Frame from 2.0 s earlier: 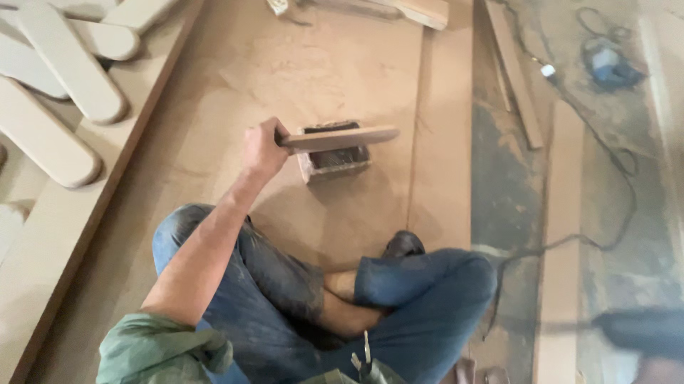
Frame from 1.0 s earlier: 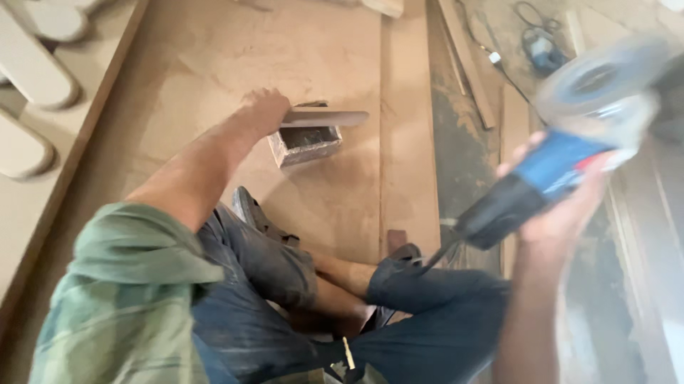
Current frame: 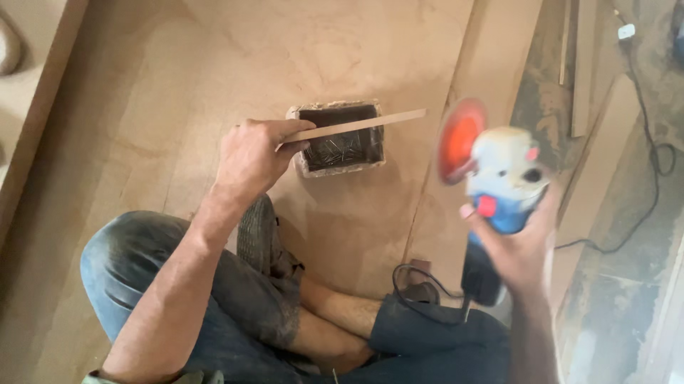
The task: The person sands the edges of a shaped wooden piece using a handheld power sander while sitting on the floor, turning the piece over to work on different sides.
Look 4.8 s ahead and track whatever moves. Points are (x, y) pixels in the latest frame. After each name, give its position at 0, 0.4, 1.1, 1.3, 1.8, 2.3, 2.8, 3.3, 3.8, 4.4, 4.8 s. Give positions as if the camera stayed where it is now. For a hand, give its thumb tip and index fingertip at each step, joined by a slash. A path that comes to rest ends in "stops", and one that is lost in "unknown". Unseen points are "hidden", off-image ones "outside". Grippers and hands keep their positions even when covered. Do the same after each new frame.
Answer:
rounded wooden piece: (347, 126) (343, 136) (356, 141) (364, 142) (359, 143) (360, 146) stops
blue angle grinder with orange sanding disc: (500, 203) (421, 208) (438, 199) (490, 197) (431, 210) (507, 199) (479, 202) (491, 211) (498, 200) (444, 203) (510, 207)
left hand: (307, 144)/(311, 125) (316, 150)/(319, 132) (311, 154)/(323, 136) (311, 154)/(322, 137) (306, 156)/(318, 140) stops
right hand: (469, 205)/(525, 167) (394, 222)/(446, 169) (420, 212)/(467, 165) (463, 199)/(510, 159) (421, 228)/(467, 178) (478, 203)/(523, 165) (458, 217)/(503, 174) (466, 224)/(512, 182) (470, 211)/(514, 172) (435, 224)/(479, 172) (487, 208)/(519, 177)

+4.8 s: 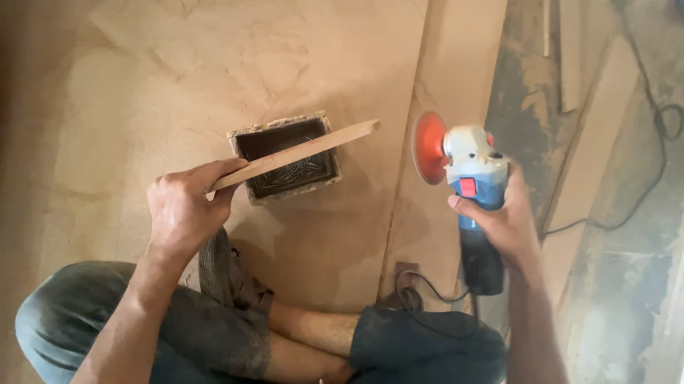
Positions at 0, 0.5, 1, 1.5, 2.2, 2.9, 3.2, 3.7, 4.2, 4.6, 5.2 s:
rounded wooden piece: (294, 155) (301, 183) (317, 188) (314, 171) (253, 176) (268, 174) (266, 173) (273, 174) (255, 174) (270, 174) (262, 173)
blue angle grinder with orange sanding disc: (477, 190) (451, 218) (442, 205) (450, 213) (349, 242) (440, 210) (394, 219) (442, 212) (342, 231) (433, 204) (417, 209)
left hand: (234, 178)/(241, 159) (247, 249)/(245, 231) (278, 276)/(282, 248) (258, 243)/(256, 222) (212, 203)/(214, 183) (209, 202)/(216, 182) (208, 199)/(215, 180) (207, 201)/(215, 181) (209, 195)/(216, 178) (202, 203)/(213, 181) (200, 197)/(204, 179)
right hand: (451, 195)/(484, 153) (450, 213)/(443, 199) (443, 200)/(434, 189) (448, 207)/(441, 196) (340, 268)/(373, 198) (410, 218)/(452, 161) (381, 242)/(419, 178) (418, 225)/(447, 175) (340, 257)/(372, 183) (411, 216)/(432, 166) (400, 231)/(433, 175)

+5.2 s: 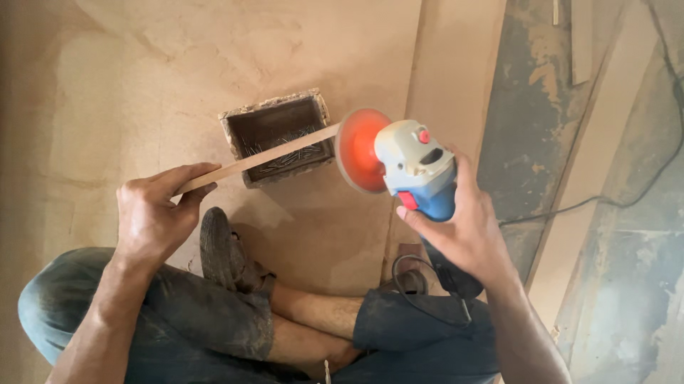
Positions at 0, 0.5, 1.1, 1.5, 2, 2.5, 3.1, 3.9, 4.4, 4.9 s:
rounded wooden piece: (267, 156) (267, 157) (271, 157) (272, 156) (261, 153) (304, 186) (328, 198) (286, 184) (250, 167) (257, 171)
blue angle grinder with orange sanding disc: (423, 187) (411, 199) (438, 195) (413, 192) (452, 202) (461, 199) (459, 193) (459, 190) (466, 204) (441, 223)
left hand: (208, 182)/(211, 164) (208, 184)/(212, 165) (208, 188)/(214, 168) (212, 187)/(214, 169) (209, 186)/(205, 160) (278, 241)/(276, 217) (312, 262)/(316, 237) (314, 274)/(244, 189) (216, 213)/(221, 186) (227, 202)/(215, 166)
right hand: (405, 209)/(440, 150) (397, 223)/(437, 158) (411, 210)/(451, 152) (396, 215)/(435, 153) (447, 198)/(440, 181) (464, 191)/(447, 179) (463, 183)/(445, 179) (462, 184)/(445, 178) (461, 200)/(455, 182) (413, 232)/(453, 180)

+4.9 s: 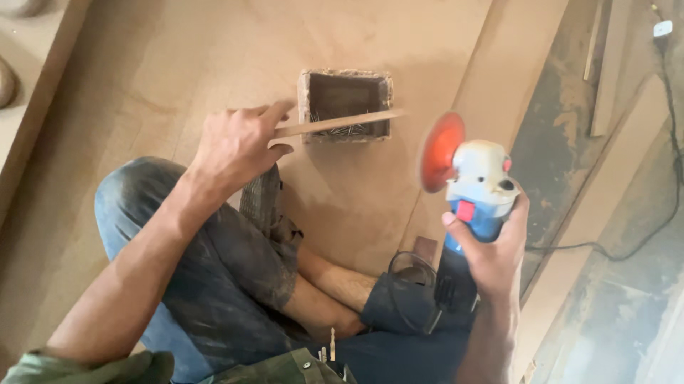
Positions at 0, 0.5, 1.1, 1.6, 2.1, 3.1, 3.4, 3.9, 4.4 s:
rounded wooden piece: (326, 125) (324, 119) (339, 122) (338, 122) (341, 121) (336, 121) stops
blue angle grinder with orange sanding disc: (478, 211) (382, 192) (479, 175) (435, 180) (472, 185) (430, 188) (438, 178) (445, 187) (476, 177)
left hand: (290, 145)/(292, 109) (279, 132)/(285, 129) (278, 134)/(287, 126) (276, 134)/(288, 123) (271, 134)/(286, 123) (271, 137)/(283, 125) stops
right hand: (451, 214)/(497, 177) (371, 210)/(416, 147) (450, 180)/(501, 136) (422, 199)/(469, 144) (446, 200)/(497, 152) (416, 208)/(464, 155) (423, 200)/(470, 151) (426, 204)/(475, 156) (455, 186)/(485, 148)

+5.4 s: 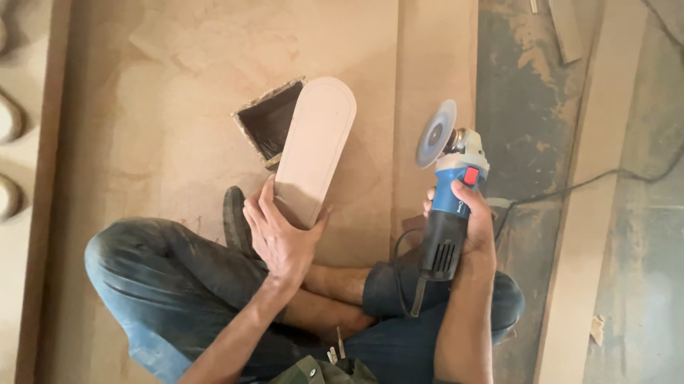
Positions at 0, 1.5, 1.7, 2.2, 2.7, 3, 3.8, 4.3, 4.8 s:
rounded wooden piece: (314, 151) (311, 150) (312, 148) (309, 148) (306, 146) (277, 156) (256, 128) (262, 126) (279, 117)
blue angle grinder with orange sanding disc: (455, 190) (443, 186) (441, 185) (442, 185) (441, 182) (440, 179) (442, 177) (444, 177) (400, 173)
left hand: (327, 211)/(271, 177) (328, 205)/(271, 179) (329, 205)/(273, 179) (329, 206)/(272, 181) (328, 204)/(275, 179) (299, 180)/(291, 176) (258, 142)/(204, 90) (240, 152)/(221, 138) (255, 136)/(239, 132)
right hand: (458, 183)/(446, 173) (443, 179)/(434, 170) (442, 179)/(434, 169) (442, 180)/(432, 171) (441, 177)/(430, 171) (438, 174)/(435, 161) (442, 174)/(436, 165) (420, 185)/(454, 145) (381, 193)/(419, 133)

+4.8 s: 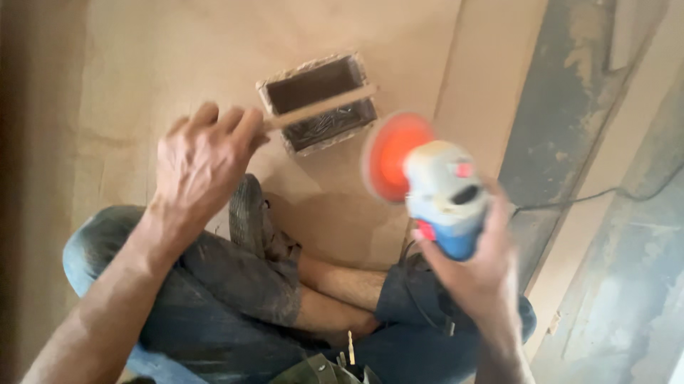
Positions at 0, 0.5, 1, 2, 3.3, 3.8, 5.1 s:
rounded wooden piece: (299, 115) (314, 112) (308, 118) (280, 116) (297, 119) stops
blue angle grinder with orange sanding disc: (447, 213) (466, 201) (430, 192) (459, 196) (433, 181) (438, 192) (465, 185)
left hand: (267, 135)/(247, 128) (261, 122)/(261, 124) (258, 133)/(259, 130) (248, 125)/(243, 126) (264, 131)/(252, 132) stops
right hand: (420, 230)/(476, 173) (433, 219)/(500, 161) (409, 211)/(467, 150) (429, 216)/(492, 160) (417, 208)/(471, 148) (419, 215)/(474, 160) (442, 193)/(481, 144)

